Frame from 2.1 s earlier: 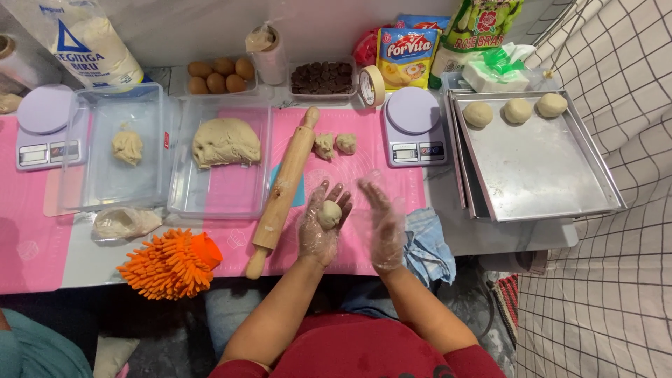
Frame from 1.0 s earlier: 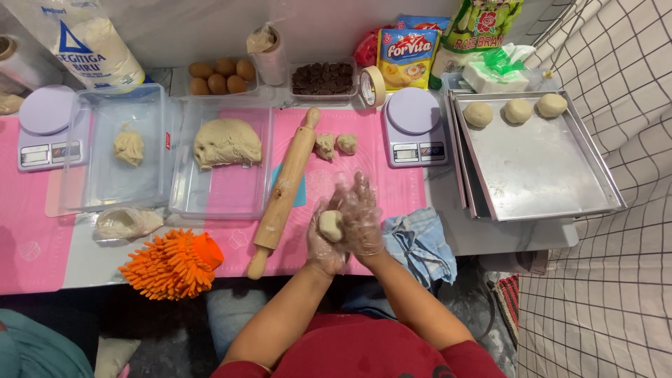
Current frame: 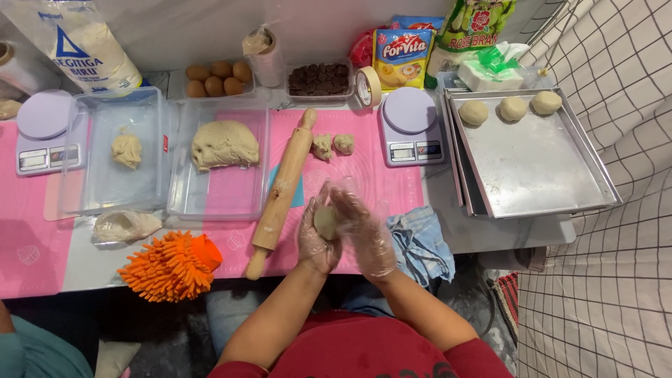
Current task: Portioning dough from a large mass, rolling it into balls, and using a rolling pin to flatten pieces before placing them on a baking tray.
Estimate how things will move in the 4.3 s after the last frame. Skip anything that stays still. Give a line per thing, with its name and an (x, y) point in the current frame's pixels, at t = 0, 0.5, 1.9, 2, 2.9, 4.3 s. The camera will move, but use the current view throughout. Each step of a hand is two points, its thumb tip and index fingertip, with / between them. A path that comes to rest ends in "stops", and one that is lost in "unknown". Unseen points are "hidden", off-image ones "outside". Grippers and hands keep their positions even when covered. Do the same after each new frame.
smooth round dough ball: (327, 222) (388, 261) (383, 252) (383, 251) (343, 228) (343, 234)
left hand: (313, 193)/(332, 182) (306, 204)/(330, 180) (239, 217)/(263, 158) (238, 219)/(274, 158) (310, 197)/(343, 179) (298, 197)/(323, 171)
right hand: (376, 212)/(343, 185) (335, 239)/(332, 227) (367, 256)/(369, 251) (391, 250)/(379, 247) (363, 227)/(354, 210) (364, 219)/(344, 214)

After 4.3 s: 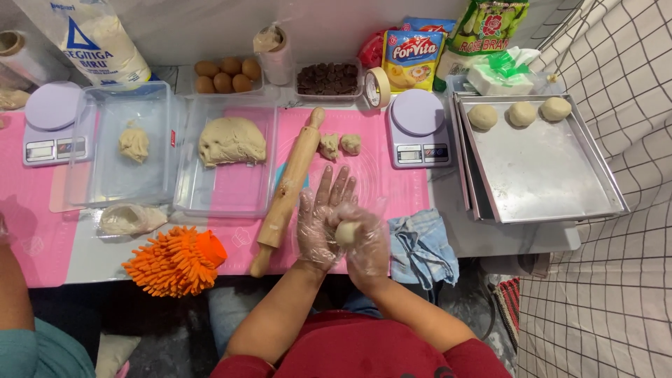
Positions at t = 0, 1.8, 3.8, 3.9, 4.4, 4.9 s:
smooth round dough ball: (348, 233) hidden hidden (355, 231) (344, 227) (343, 215)
left hand: (304, 194)/(330, 169) (328, 202)/(343, 186) (328, 224)/(343, 207) (322, 218)/(344, 197) (309, 202)/(338, 179) (304, 189)/(340, 174)
right hand: (370, 219)/(349, 213) (337, 220)/(325, 194) (354, 228)/(341, 211) (376, 208)/(350, 196) (357, 206)/(345, 180) (397, 206)/(372, 185)

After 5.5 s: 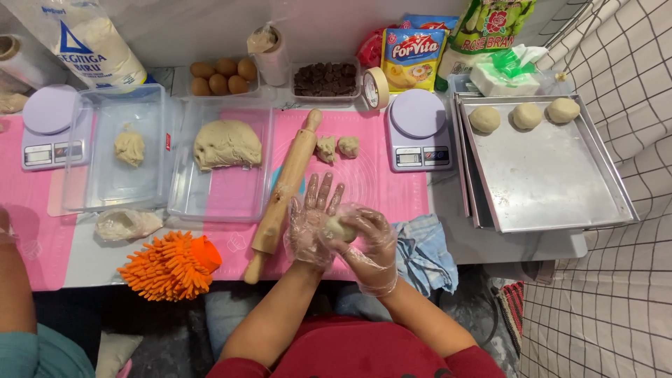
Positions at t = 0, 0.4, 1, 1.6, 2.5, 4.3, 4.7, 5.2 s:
smooth round dough ball: (340, 229) (343, 233) (339, 243) (343, 242) hidden (355, 223) (342, 243) (346, 225)
left hand: (305, 190)/(336, 173) (322, 201)/(353, 192) (312, 216)/(339, 190) (322, 214)/(337, 216) (325, 220)/(343, 199) (294, 204)/(330, 181) (290, 200)/(322, 181) (294, 199)/(321, 185)
right hand: (328, 244)/(341, 218) (378, 220)/(353, 191) (354, 216)/(344, 219) (389, 211)/(347, 190) (349, 238)/(349, 218) (355, 221)/(355, 206) (335, 234)/(338, 219) (336, 222)/(337, 209)

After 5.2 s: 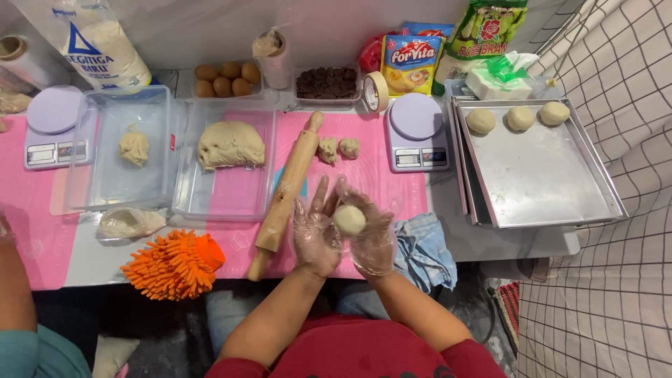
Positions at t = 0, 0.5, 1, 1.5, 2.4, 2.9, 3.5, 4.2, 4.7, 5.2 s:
smooth round dough ball: (349, 219) (328, 220) (333, 234) (361, 232) (508, 150) (492, 155) stops
left hand: (298, 194)/(324, 181) (293, 200)/(325, 181) (295, 194)/(328, 177) (323, 206)/(346, 186) (312, 244)/(324, 190) (310, 239)/(328, 190) (317, 232)/(325, 187) (286, 230)/(262, 185) (275, 213)/(272, 197) (298, 198)/(268, 176)
right hand: (339, 215)/(340, 203) (402, 216)/(383, 185) (321, 247)/(328, 209) (350, 253)/(357, 215) (495, 153)/(500, 136) (489, 158)/(484, 133) (441, 212)/(453, 185) (306, 262)/(306, 264) (306, 286)/(319, 262) (305, 258)/(310, 259)

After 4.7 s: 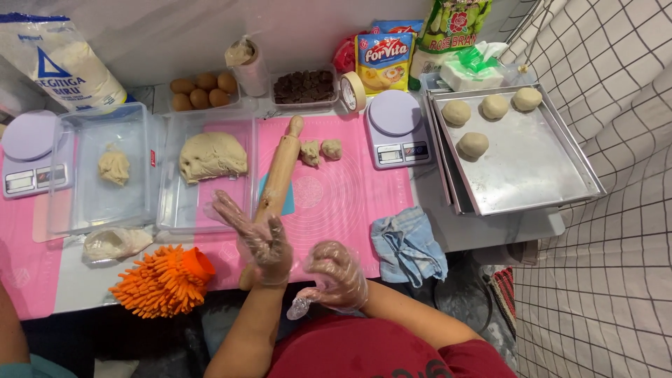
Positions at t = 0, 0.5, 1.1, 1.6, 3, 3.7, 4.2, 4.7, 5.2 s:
left hand: (260, 224)/(253, 209) (282, 207)/(248, 188) (293, 213)/(278, 189) (344, 249)/(345, 240) (362, 261)/(359, 256) (300, 231)/(301, 217) (298, 229)/(299, 213) (298, 227)/(293, 209) (298, 228)/(293, 209)
right hand: (296, 294)/(307, 269) (294, 266)/(300, 266) (320, 245)/(312, 230) (331, 213)/(345, 181) (402, 194)/(385, 166) (325, 159)/(324, 141) (316, 213)/(321, 203) (301, 210)/(314, 184) (306, 196)/(320, 173)

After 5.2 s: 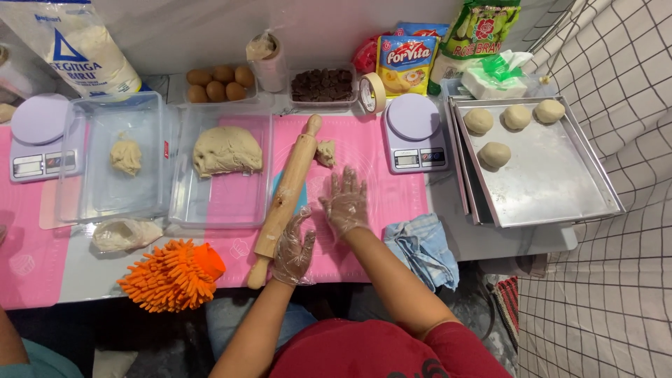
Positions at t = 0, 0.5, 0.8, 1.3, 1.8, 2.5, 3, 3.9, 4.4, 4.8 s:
left hand: (313, 231)/(309, 211) (315, 230)/(305, 206) (315, 227)/(303, 199) (312, 231)/(300, 202) (310, 231)/(299, 204) (304, 232)/(297, 203) (304, 229)/(302, 214) (301, 232)/(293, 212) (302, 234)/(297, 204) (303, 234)/(297, 205)
right hand: (321, 198)/(335, 175) (325, 195)/(339, 173) (338, 220)/(345, 192) (329, 228)/(330, 201) (321, 234)/(320, 205) (331, 219)/(345, 194) (327, 227)/(336, 198) (306, 223)/(312, 195) (342, 234)/(343, 213) (328, 232)/(324, 220)

